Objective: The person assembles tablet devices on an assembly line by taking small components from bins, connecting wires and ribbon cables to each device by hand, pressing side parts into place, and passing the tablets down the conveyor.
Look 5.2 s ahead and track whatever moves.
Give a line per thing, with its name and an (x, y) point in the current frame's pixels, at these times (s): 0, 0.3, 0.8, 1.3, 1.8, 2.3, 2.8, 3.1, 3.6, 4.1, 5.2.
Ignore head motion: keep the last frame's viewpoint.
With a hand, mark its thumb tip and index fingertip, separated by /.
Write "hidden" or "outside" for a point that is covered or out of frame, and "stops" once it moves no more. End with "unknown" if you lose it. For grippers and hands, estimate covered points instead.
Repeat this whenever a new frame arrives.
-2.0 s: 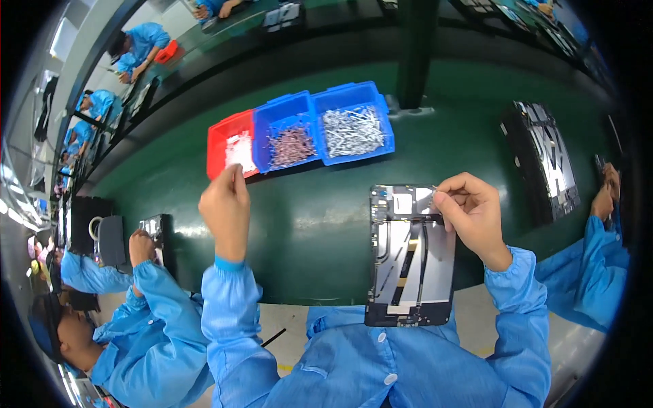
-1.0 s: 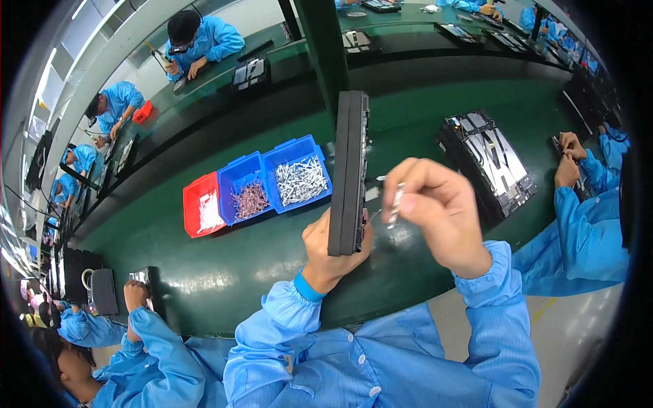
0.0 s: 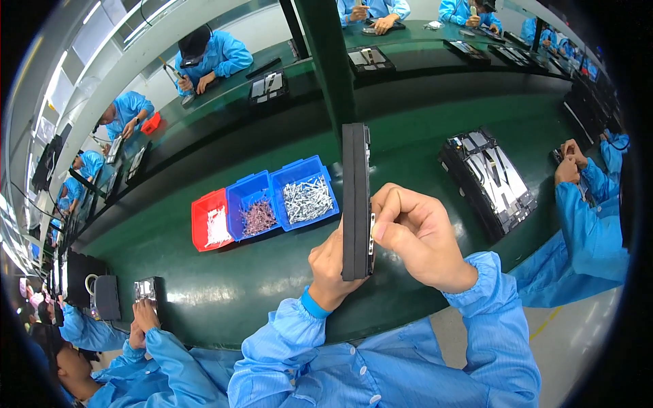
open black tablet with ribbon cables: (357, 202) (360, 204) (360, 206) (366, 211) (363, 207) (468, 193) (495, 169) (494, 171) (368, 133) (340, 121) (340, 121)
small silver side-button strip: (371, 230) (374, 232) (374, 236) (381, 243) (374, 241) hidden hidden hidden hidden hidden hidden
stack of open black tablets: (488, 184) (488, 184) (488, 184) (488, 184) (488, 184) (488, 184) (488, 184) (479, 188) (382, 149) (345, 140) (345, 140)
left hand: (366, 244)/(356, 214) (367, 244)/(359, 217) (367, 245)/(360, 219) (372, 245)/(358, 212) (366, 246)/(360, 223) (426, 241)/(411, 221) (393, 263)/(392, 253) (358, 281)/(360, 271) (301, 251)/(299, 242) (242, 231)/(240, 225) (317, 248)/(325, 247)
right hand: (375, 231)/(380, 233) (378, 235)/(382, 236) (378, 234)/(383, 237) (384, 229)/(383, 225) (397, 259)/(399, 198) (516, 202)/(508, 192) (537, 171)/(531, 174) (554, 194)/(540, 196) (455, 123)/(447, 132) (428, 119)/(427, 122) (349, 257)/(347, 236)

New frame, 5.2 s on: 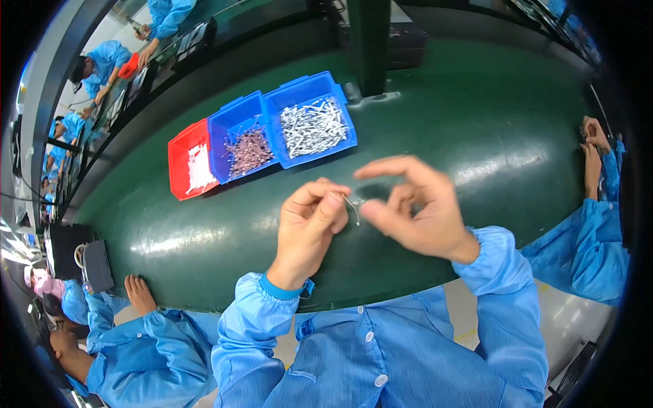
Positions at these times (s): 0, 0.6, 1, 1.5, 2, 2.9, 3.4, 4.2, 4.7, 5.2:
small component with thin wires: (350, 206) (360, 205) (361, 206) (374, 207) (382, 194) (401, 177) (420, 239) (357, 229) (364, 230) (365, 216)
open black tablet with ribbon cables: hidden hidden (537, 44) (537, 44) (537, 44) (490, 71) (434, 226) (406, 240) stops
left hand: (331, 194)/(341, 192) (356, 211)/(357, 199) (358, 213)/(360, 197) (358, 210)/(360, 201) (375, 190)/(375, 186) (395, 176)/(395, 178) (412, 243)/(412, 236) (348, 235)/(349, 227) (356, 237)/(354, 221) (354, 219)/(350, 206)
right hand: (375, 209)/(373, 179) (371, 214)/(373, 206) (370, 215)/(371, 207) (391, 211)/(394, 207) (514, 68)/(508, 67) (497, 109)/(484, 113) (461, 302)/(449, 301) (409, 223)/(403, 184) (381, 236)/(381, 227) (381, 220)/(380, 214)

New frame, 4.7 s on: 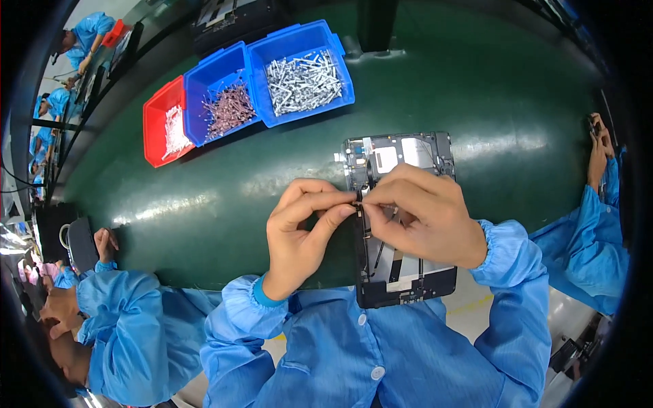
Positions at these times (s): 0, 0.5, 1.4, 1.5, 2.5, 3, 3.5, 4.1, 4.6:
small component with thin wires: (358, 203) (359, 185) (356, 187) (356, 187) (354, 188) (354, 188) (364, 184) hidden hidden
left hand: (348, 210)/(346, 192) (346, 189)/(342, 173) (349, 189)/(345, 190) (349, 190)/(345, 190) (344, 188)/(341, 190) (344, 190)/(340, 189) (356, 184)/(348, 178) (357, 171)/(350, 168) (308, 138)/(314, 136)
right hand: (378, 211)/(379, 202) (378, 191)/(376, 185) (373, 198)/(386, 192) (373, 198)/(386, 192) (374, 197)/(384, 191) (374, 196)/(381, 191) (385, 190)/(391, 184) (302, 96)/(298, 93) (320, 103)/(317, 93)

